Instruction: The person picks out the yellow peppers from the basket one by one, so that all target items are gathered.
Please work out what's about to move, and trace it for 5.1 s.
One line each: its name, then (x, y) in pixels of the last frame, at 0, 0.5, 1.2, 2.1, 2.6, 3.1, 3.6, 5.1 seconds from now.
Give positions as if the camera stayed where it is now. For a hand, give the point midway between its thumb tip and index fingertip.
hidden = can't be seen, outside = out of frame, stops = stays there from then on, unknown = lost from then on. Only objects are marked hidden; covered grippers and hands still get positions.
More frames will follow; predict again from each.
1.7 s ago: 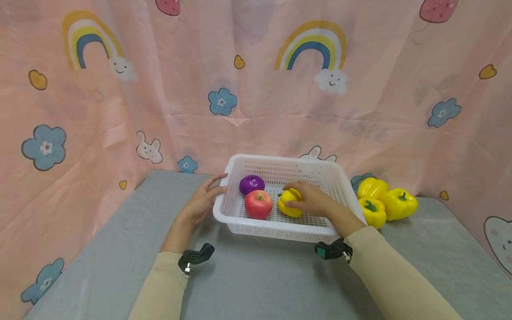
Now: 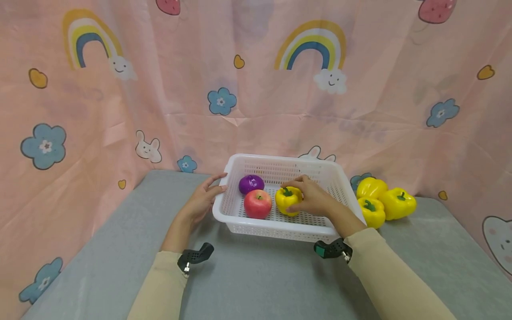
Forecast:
yellow bell pepper: (289, 201) (293, 195) (319, 184) (372, 195) (389, 195) (403, 196) (409, 198) (407, 214)
right hand: (291, 198) (296, 193) (322, 180) (373, 190) (391, 190) (405, 189) (410, 192) (407, 209)

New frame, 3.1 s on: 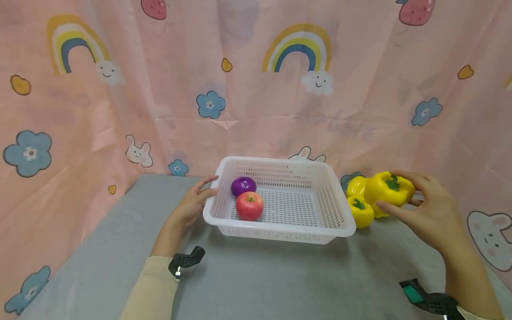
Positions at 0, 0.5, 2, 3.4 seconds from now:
yellow bell pepper: (388, 194) (394, 195) (394, 212) (391, 222)
right hand: (390, 187) (396, 189) (395, 206) (393, 218)

